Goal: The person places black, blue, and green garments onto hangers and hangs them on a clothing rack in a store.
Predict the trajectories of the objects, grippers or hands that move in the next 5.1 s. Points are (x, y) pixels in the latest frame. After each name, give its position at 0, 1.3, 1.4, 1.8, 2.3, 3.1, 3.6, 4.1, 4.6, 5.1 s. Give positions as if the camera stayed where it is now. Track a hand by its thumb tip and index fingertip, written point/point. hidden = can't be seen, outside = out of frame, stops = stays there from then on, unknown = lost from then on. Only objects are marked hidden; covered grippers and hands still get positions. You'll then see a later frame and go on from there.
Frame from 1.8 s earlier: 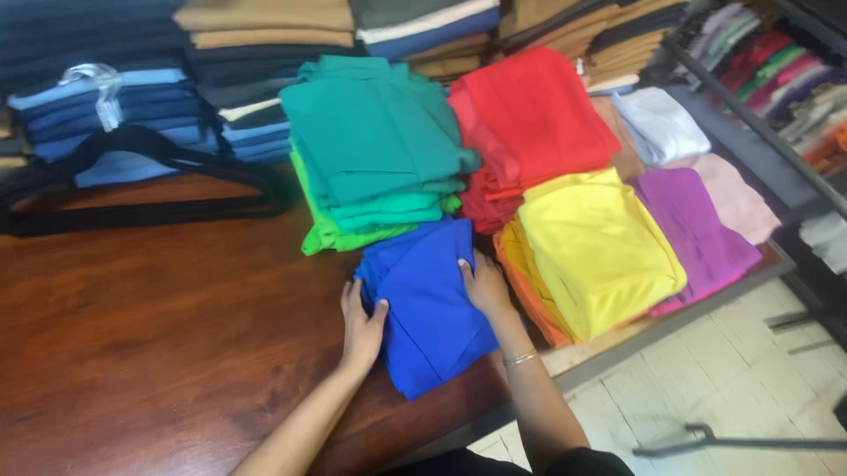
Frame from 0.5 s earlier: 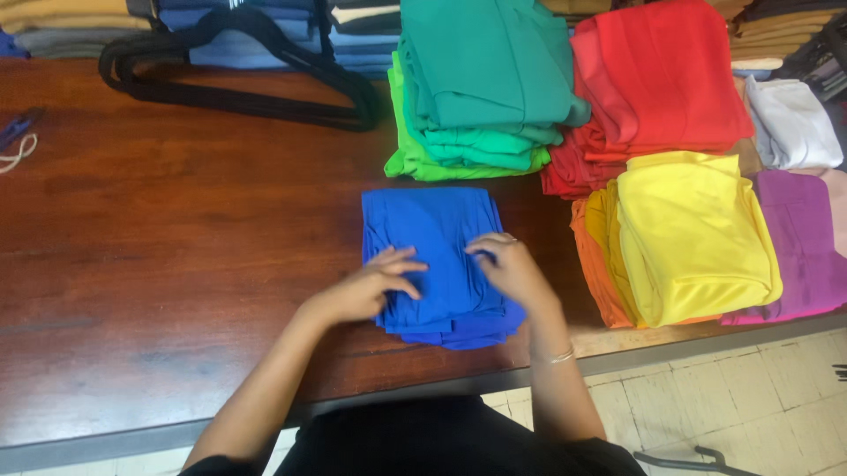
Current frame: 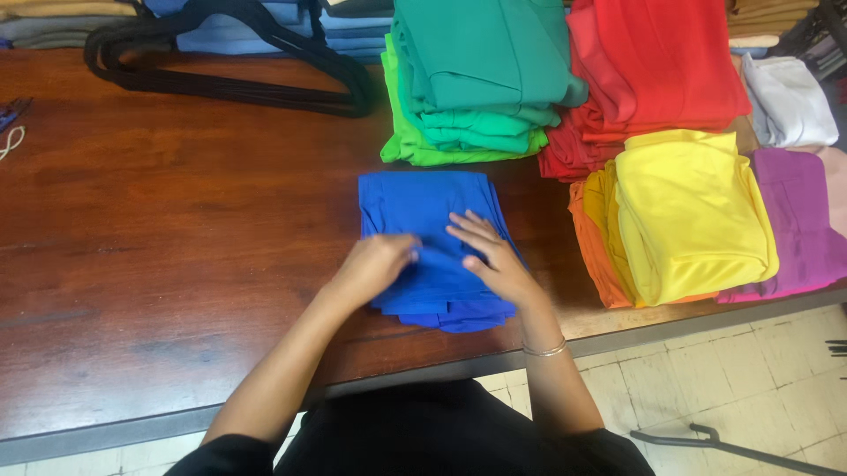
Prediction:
royal blue blazer: (429, 238) (319, 302) (302, 307) (286, 301) (287, 301) (195, 323) (242, 326) (245, 369) (258, 342) (215, 375)
left hand: (415, 262)/(422, 250) (253, 289)/(265, 276) (220, 284)/(232, 262) (65, 291)/(90, 280) (208, 244)/(200, 217) (253, 372)/(286, 344) (211, 290)/(270, 280) (228, 352)/(282, 329) (281, 292)/(293, 274) (47, 333)/(57, 348)
right hand: (457, 264)/(443, 230) (305, 319)/(308, 301) (325, 299)/(320, 277) (350, 281)/(340, 253) (337, 299)/(337, 272) (248, 305)/(259, 265) (352, 273)/(344, 265) (363, 341)/(336, 343) (353, 294)/(335, 280) (344, 344)/(353, 352)

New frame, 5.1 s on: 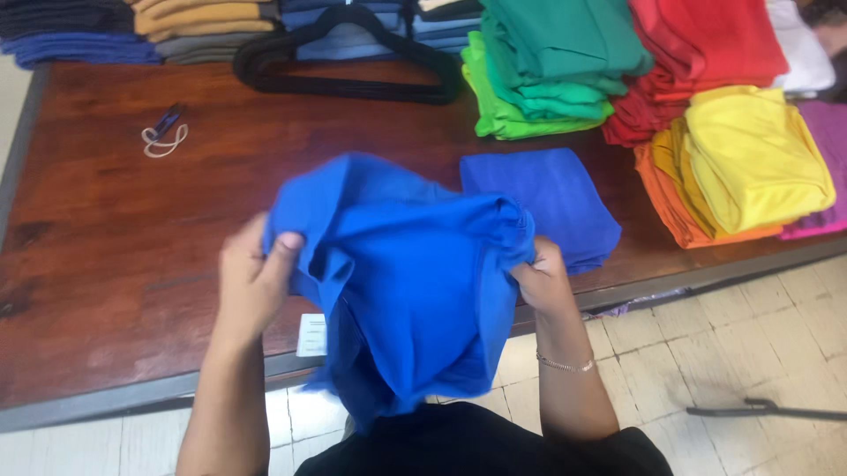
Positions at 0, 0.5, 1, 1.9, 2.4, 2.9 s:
royal blue blazer: (404, 278) (383, 271) (373, 242) (366, 268) (378, 264) (370, 259)
left hand: (298, 238)/(296, 255) (231, 207)/(201, 233) (320, 141)/(301, 123) (303, 269)/(305, 278) (361, 176)/(348, 157) (295, 159)/(295, 152)
right hand: (493, 256)/(498, 265) (517, 213)/(534, 243) (435, 144)/(443, 133) (448, 236)/(430, 233) (407, 157)/(415, 153) (439, 165)/(430, 160)

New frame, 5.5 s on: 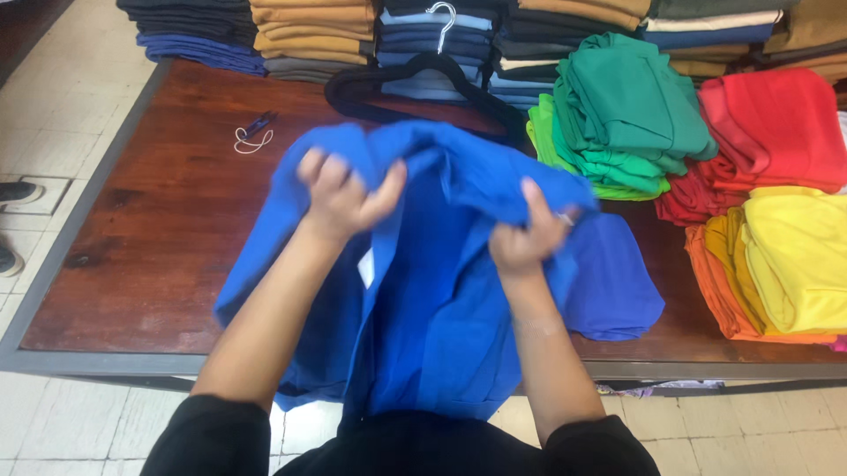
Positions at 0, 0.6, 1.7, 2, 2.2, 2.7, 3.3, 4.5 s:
royal blue blazer: (417, 264) (402, 270) (395, 267) (389, 272) (388, 271) (375, 254) (379, 261) (381, 284)
black velvet hanger: hidden (424, 91) (572, 107) (535, 176) (534, 184) (493, 202) (484, 195) (452, 179)
left hand: (397, 171)/(411, 180) (401, 208)/(395, 184) (359, 234)/(359, 229) (392, 213)/(379, 203) (386, 198)/(375, 181) (401, 182)/(404, 166) (359, 148)/(363, 159) (325, 195)/(324, 181)
right hand: (531, 202)/(540, 188) (455, 150)/(456, 139) (502, 107)/(508, 93) (487, 150)/(486, 143) (487, 158)/(486, 154) (430, 172)/(434, 170) (437, 172)/(437, 169) (466, 211)/(467, 208)

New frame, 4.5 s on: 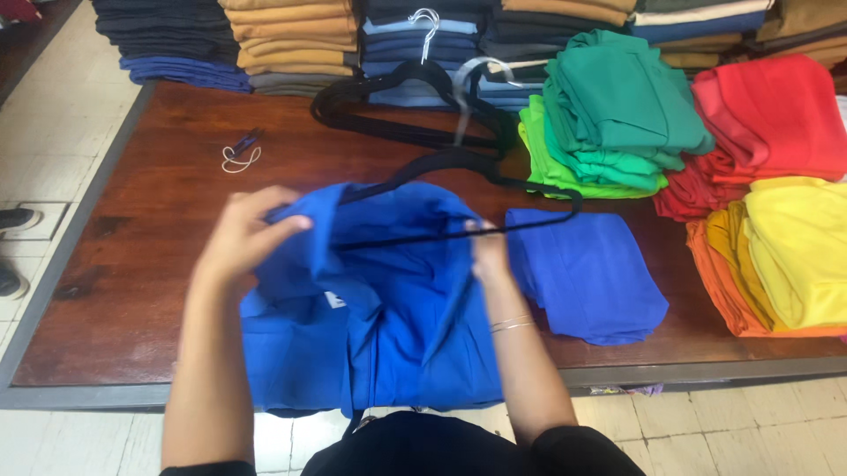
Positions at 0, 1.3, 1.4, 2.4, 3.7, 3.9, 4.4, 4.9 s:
royal blue blazer: (377, 304) (395, 300) (391, 300) (396, 317) (433, 318) (436, 332) (442, 334) (449, 352)
black velvet hanger: (443, 194) (402, 195) (412, 195) (401, 233) (483, 244) (498, 263) (491, 264) (492, 293)
left hand: (311, 220)/(310, 205) (261, 189)/(254, 184) (275, 191)/(266, 190) (316, 228)/(308, 206) (357, 310)/(342, 277) (257, 283)/(249, 265) (243, 285)/(252, 251) (316, 280)/(319, 285)
right hand: (463, 220)/(463, 217) (563, 222)/(561, 214) (552, 222)/(548, 225) (515, 247)/(519, 251) (594, 270)/(603, 274) (611, 279)/(622, 289) (613, 280)/(618, 286) (611, 314)/(619, 323)

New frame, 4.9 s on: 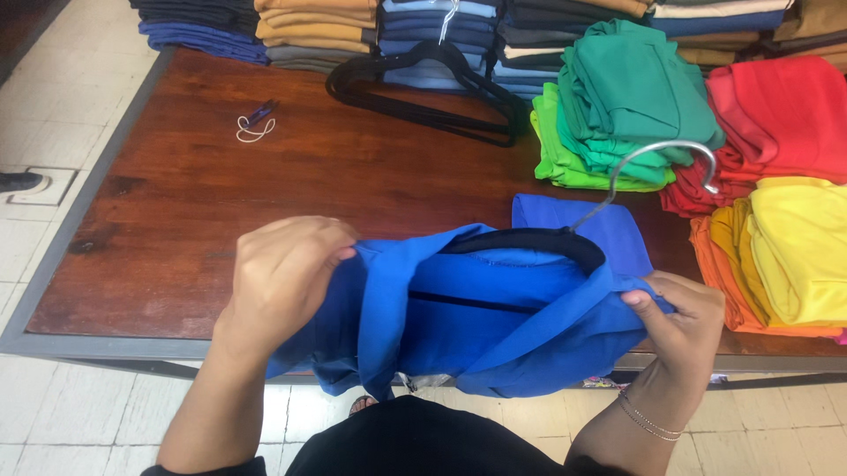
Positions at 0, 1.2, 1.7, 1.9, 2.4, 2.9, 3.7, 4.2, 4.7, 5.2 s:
royal blue blazer: (463, 317) (395, 300) (395, 334) (397, 362) outside outside outside hidden hidden hidden
black velvet hanger: (510, 262) (363, 227) (405, 275) (441, 314) outside outside hidden hidden hidden hidden
left hand: (343, 235)/(346, 241) (229, 224)/(230, 225) (255, 251)/(255, 250) (291, 284)/(291, 285) (365, 453)/(369, 448) outside outside unknown
right hand: (620, 293)/(627, 304) (614, 316)/(625, 325) (607, 361)/(616, 315) (550, 358)/(563, 341) outside outside unknown

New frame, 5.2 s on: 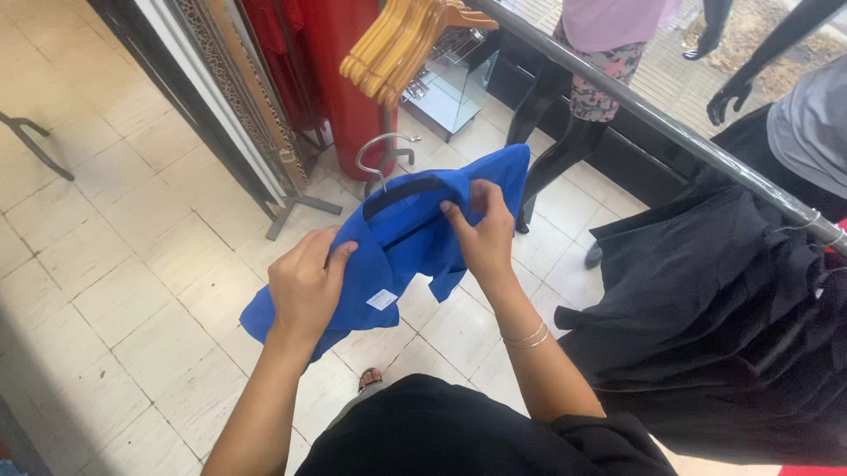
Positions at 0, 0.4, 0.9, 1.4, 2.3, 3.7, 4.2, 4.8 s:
royal blue blazer: (394, 251) (375, 254) (365, 225) (362, 217) (416, 226) (582, 240) (663, 223) (692, 215)
black velvet hanger: (408, 205) (408, 199) (386, 182) (398, 168) (499, 160) (603, 213) (679, 213) (757, 195)
left hand: (358, 242)/(344, 228) (351, 227)/(344, 212) (349, 212)/(338, 203) (365, 197)/(345, 194) (310, 253)/(297, 242) (566, 251)/(570, 232) (629, 256)/(632, 238) (651, 266)/(666, 241)
right hand: (442, 201)/(472, 177) (465, 184)/(470, 185) (400, 185)/(394, 172) (400, 167)/(394, 160) (509, 154)/(503, 129) (614, 223)/(623, 220) (675, 217)/(663, 213) (741, 191)/(762, 180)

